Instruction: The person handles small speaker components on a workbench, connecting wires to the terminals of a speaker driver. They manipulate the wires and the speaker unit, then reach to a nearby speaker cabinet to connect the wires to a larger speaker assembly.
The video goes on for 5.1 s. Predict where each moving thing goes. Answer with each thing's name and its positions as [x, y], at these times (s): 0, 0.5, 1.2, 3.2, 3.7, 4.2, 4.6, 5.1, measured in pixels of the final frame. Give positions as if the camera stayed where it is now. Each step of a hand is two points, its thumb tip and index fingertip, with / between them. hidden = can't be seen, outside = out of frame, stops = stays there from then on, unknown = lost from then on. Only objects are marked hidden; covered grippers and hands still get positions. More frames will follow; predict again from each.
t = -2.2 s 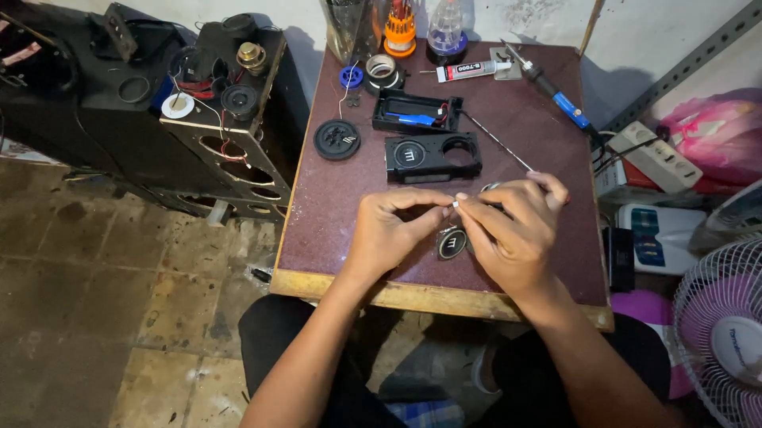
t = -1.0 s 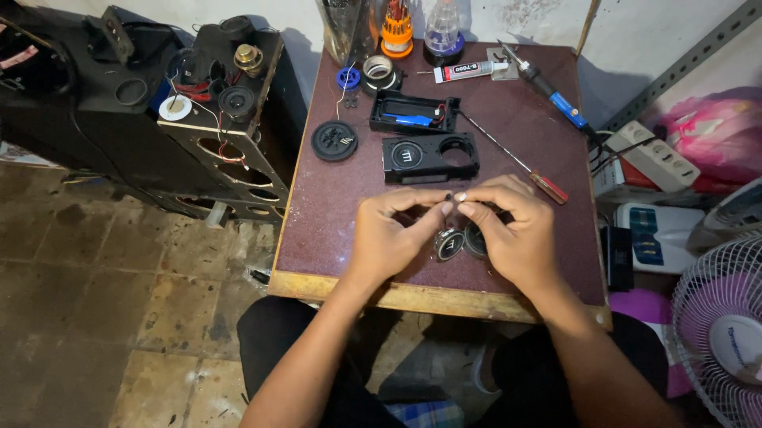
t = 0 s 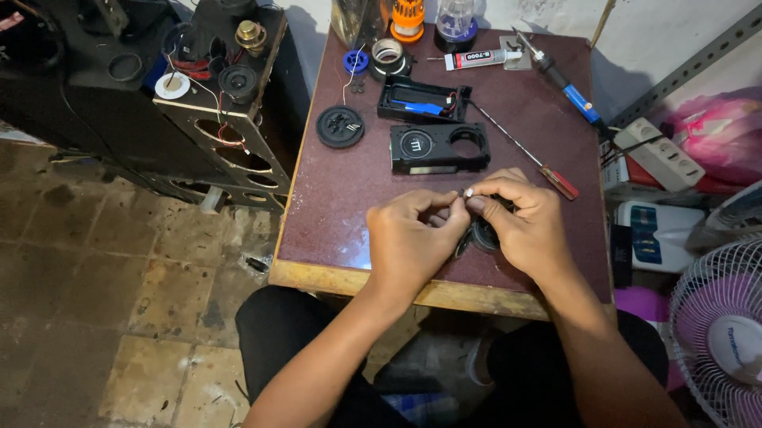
small speaker driver with M logo: [462, 244] hidden hidden [454, 232] [453, 230] [444, 229] [410, 219] [360, 207]
left hand: [456, 202]/[456, 196] [457, 202]/[457, 194] [458, 202]/[458, 194] [449, 228]/[434, 174] [448, 225]/[438, 173] [432, 221]/[430, 175] [402, 210]/[398, 158] [352, 201]/[343, 155]

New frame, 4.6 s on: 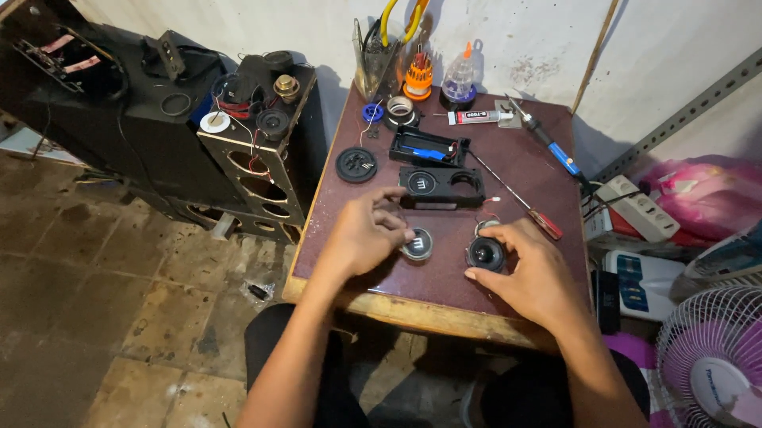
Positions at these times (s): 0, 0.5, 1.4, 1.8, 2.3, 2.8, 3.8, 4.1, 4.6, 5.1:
small speaker driver with M logo: [416, 244] [372, 231] [371, 231] [371, 231] [371, 231] [371, 231] [371, 231] [371, 231] [371, 231] [440, 212]
black speaker driver with wires and white plug: [485, 254] [488, 254] [498, 264] [513, 260] [528, 245] [535, 228] [507, 248] [501, 250] [493, 254] [493, 254]
black speaker driver with silver magnet, no wires: [487, 228] [487, 228] [481, 243] [470, 243] [477, 250] [469, 238] [375, 179] [346, 166] [350, 170] [362, 177]
left hand: [409, 236]/[407, 192] [365, 226]/[360, 187] [473, 262]/[488, 223] [465, 255]/[483, 215] [458, 263]/[492, 216] [476, 256]/[474, 188] [383, 188]/[353, 135] [361, 179]/[332, 136] [377, 184]/[347, 145] [389, 188]/[346, 136]
right hand: [475, 278]/[483, 234] [478, 276]/[481, 234] [495, 291]/[489, 247] [512, 280]/[506, 239] [542, 259]/[525, 218] [527, 243]/[535, 206] [498, 269]/[504, 229] [491, 271]/[500, 232] [368, 261]/[378, 221] [424, 235]/[439, 194]

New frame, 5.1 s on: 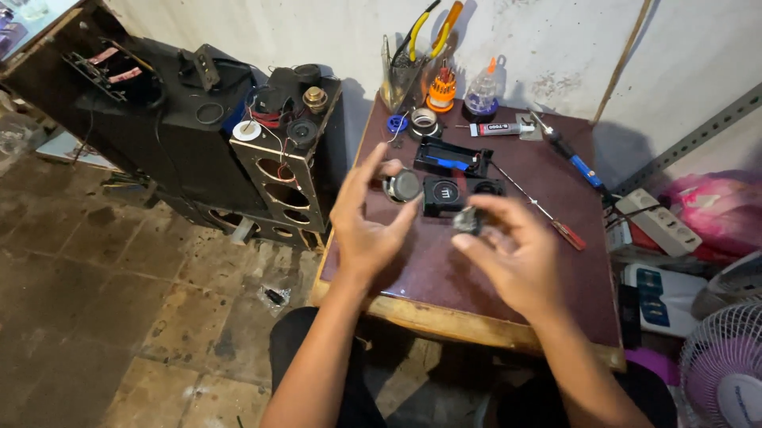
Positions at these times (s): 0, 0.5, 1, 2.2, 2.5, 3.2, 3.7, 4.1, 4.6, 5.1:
small speaker driver with M logo: [468, 221] [485, 223] [484, 223] [523, 211] [506, 216] [495, 221] [503, 220] [511, 219] [496, 226] [501, 229]
black speaker driver with silver magnet, no wires: [402, 185] [459, 218] [463, 222] [466, 221] [470, 222] [476, 225] [474, 228] [474, 227] [473, 225] [482, 229]
left hand: [421, 197]/[384, 146] [463, 227]/[462, 181] [467, 232]/[470, 185] [483, 242]/[473, 198] [488, 244]/[477, 200] [491, 247]/[483, 201] [492, 257]/[481, 204] [488, 260]/[478, 201] [492, 256]/[480, 199] [495, 253]/[490, 205]
right hand: [452, 243]/[468, 203] [469, 243]/[497, 201] [470, 242]/[494, 202] [532, 228]/[527, 187] [508, 237]/[513, 196] [502, 233]/[498, 198] [529, 225]/[500, 197] [516, 239]/[520, 195] [487, 247]/[503, 203] [496, 250]/[501, 203]

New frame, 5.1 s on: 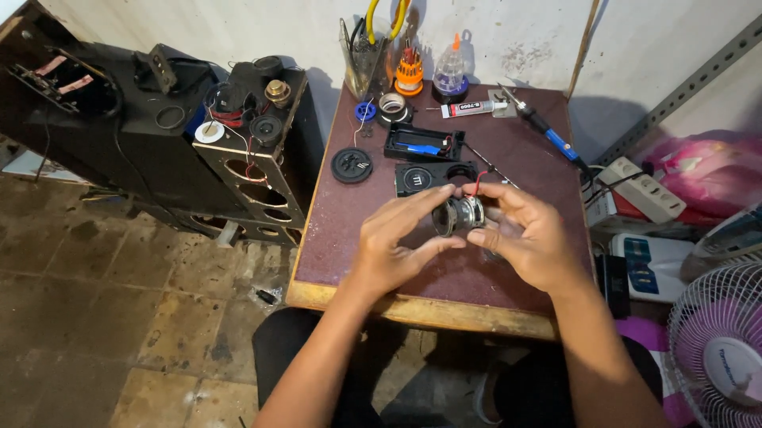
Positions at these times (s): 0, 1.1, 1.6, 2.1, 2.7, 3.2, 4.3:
small speaker driver with M logo: [472, 213] [491, 200] [469, 211] [474, 211] [485, 203] [504, 190] [468, 203]
black speaker driver with silver magnet, no wires: [445, 216] [423, 199] [446, 212] [446, 213] [437, 208] [446, 204] [449, 210]
left hand: [463, 240]/[450, 191] [445, 227]/[411, 165] [465, 239]/[437, 174] [463, 242]/[434, 173] [452, 240]/[421, 162] [460, 230]/[431, 167] [458, 224]/[451, 185]
right hand: [466, 235]/[469, 186] [488, 224]/[495, 175] [464, 236]/[472, 185] [474, 232]/[476, 187] [486, 229]/[492, 175] [491, 209]/[512, 169] [460, 222]/[473, 185]

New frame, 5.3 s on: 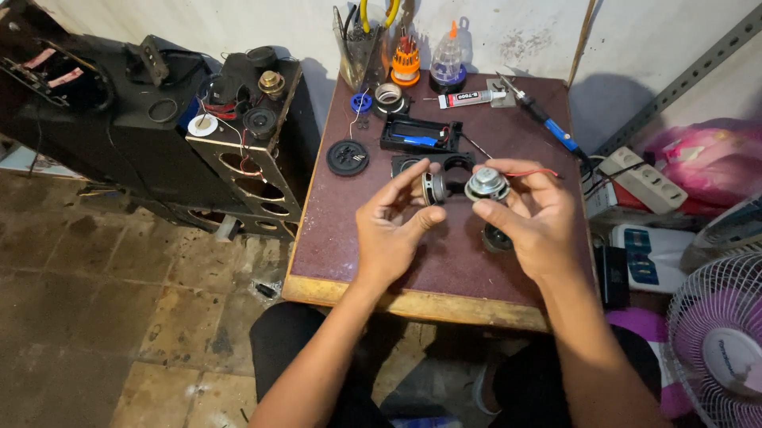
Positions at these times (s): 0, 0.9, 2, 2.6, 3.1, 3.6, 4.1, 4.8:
small speaker driver with M logo: [487, 187] [474, 188] [466, 195] [471, 198] [521, 171] [538, 175] [531, 180] [419, 224]
black speaker driver with silver magnet, no wires: [433, 188] [448, 200] [435, 192] [440, 203] [446, 216] [440, 233] [442, 237] hidden
left hand: [449, 213]/[423, 162] [463, 226]/[443, 175] [452, 219]/[425, 170] [458, 220]/[449, 183] [458, 240]/[453, 194] [453, 257]/[457, 216] [451, 261]/[456, 221] [234, 160]/[266, 155]
right hand: [475, 207]/[493, 167] [468, 210]/[483, 166] [452, 217]/[480, 180] [452, 219]/[467, 176] [541, 183]/[515, 151] [578, 161]/[510, 159] [571, 160]/[502, 168] [411, 250]/[408, 200]

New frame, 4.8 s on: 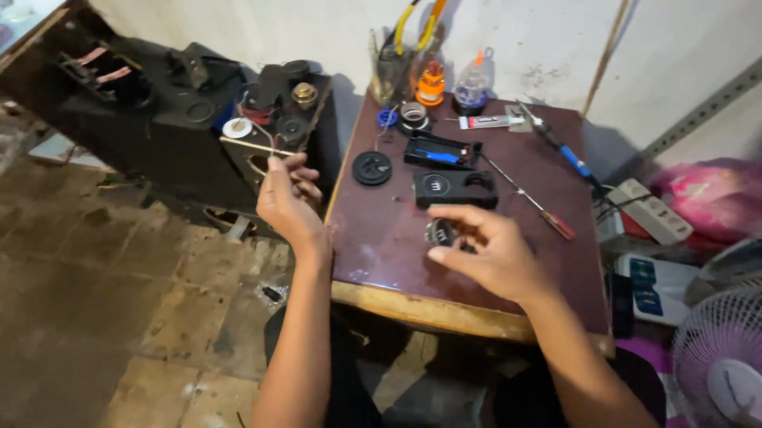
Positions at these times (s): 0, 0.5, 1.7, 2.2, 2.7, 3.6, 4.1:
small speaker driver with M logo: [442, 234] [362, 203] hidden [367, 209] stops
black speaker driver with wires and white plug: [516, 252] [516, 252] [521, 252] [526, 261] [537, 253] [526, 257] [523, 264]
left hand: [277, 160]/[305, 158] [224, 177]/[251, 165] [431, 198]/[441, 192] [499, 253]/[508, 241] [468, 264]/[476, 255] [463, 285]/[466, 270] [463, 287]/[472, 274]
right hand: [434, 257]/[434, 210] [360, 222]/[356, 194] [497, 255]/[518, 231] [505, 268]/[506, 241] [523, 269]/[519, 228] [520, 277]/[504, 236] [501, 272]/[494, 248]

